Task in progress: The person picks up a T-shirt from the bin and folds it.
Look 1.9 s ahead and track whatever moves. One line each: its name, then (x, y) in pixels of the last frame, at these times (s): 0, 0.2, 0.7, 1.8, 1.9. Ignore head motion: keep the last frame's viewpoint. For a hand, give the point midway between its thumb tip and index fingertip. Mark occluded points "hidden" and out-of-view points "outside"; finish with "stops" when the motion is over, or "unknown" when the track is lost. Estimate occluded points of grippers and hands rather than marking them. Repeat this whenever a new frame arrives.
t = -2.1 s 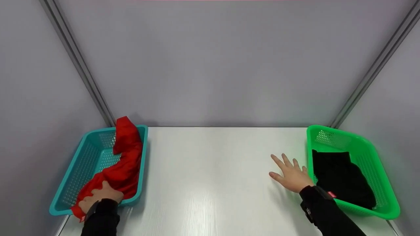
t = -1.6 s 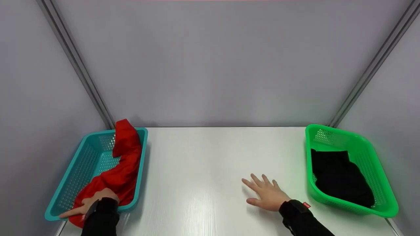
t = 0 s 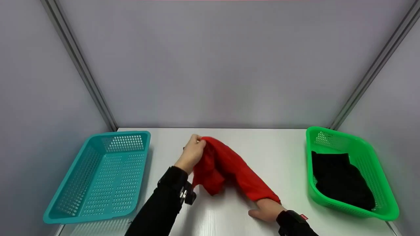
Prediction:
red T-shirt: hidden (229, 172) (235, 169) (230, 151) (230, 150)

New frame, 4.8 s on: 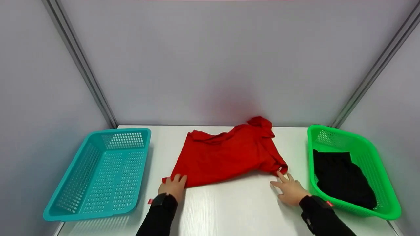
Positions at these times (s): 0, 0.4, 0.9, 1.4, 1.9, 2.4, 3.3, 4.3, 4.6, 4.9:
red T-shirt: hidden (229, 155) (238, 150) (240, 148) (239, 156) (239, 160) (237, 158) (236, 178) stops

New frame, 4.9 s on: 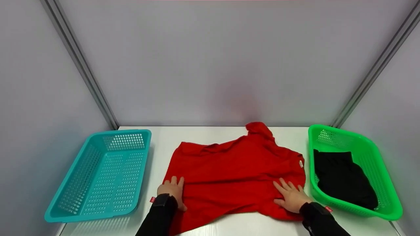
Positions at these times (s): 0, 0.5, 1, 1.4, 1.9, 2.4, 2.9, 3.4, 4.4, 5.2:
red T-shirt: (235, 178) (231, 174) (231, 173) (228, 170) (227, 167) (234, 167) (236, 164) (249, 152) (236, 168) (235, 167)
left hand: (183, 195) (182, 191) (181, 183) (185, 184) (176, 178) (198, 209) (176, 182) (171, 162) (161, 164) (163, 165)
right hand: (272, 192) (275, 184) (274, 183) (276, 180) (260, 186) (286, 180) (282, 171) (328, 137) (304, 152) (293, 139)

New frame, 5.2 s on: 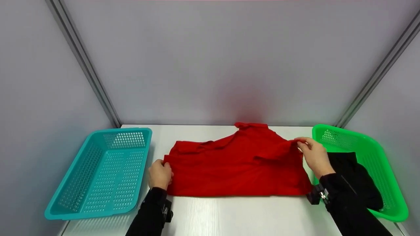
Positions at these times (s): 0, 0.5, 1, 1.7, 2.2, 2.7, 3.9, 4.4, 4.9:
red T-shirt: (238, 167) (236, 168) (236, 174) (236, 179) (236, 183) (236, 185) stops
left hand: (166, 164) (183, 180) (181, 192) (185, 195) stops
right hand: (297, 140) (279, 177) (276, 191) (276, 184) (269, 186) (269, 179) (260, 174) (252, 174) (259, 176)

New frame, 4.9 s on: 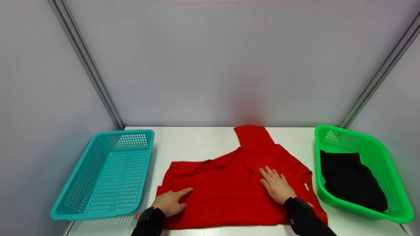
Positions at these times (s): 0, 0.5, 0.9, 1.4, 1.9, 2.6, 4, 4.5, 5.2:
red T-shirt: (236, 189) (237, 194) (237, 195) (236, 200) (237, 200) (237, 198) stops
left hand: (187, 198) (185, 197) (185, 198) (184, 198) (184, 195) (183, 196) (177, 180) (178, 176) (179, 173)
right hand: (261, 177) (279, 180) (280, 185) (278, 184) (270, 176) (273, 177) (254, 184) (251, 186) (257, 185)

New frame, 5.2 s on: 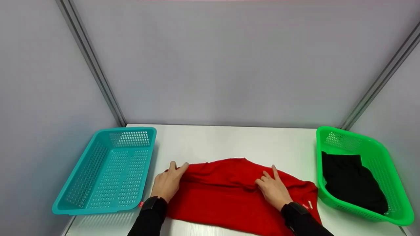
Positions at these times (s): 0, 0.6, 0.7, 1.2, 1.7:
right hand: (258, 185) (267, 179) (261, 179) (257, 182) unknown

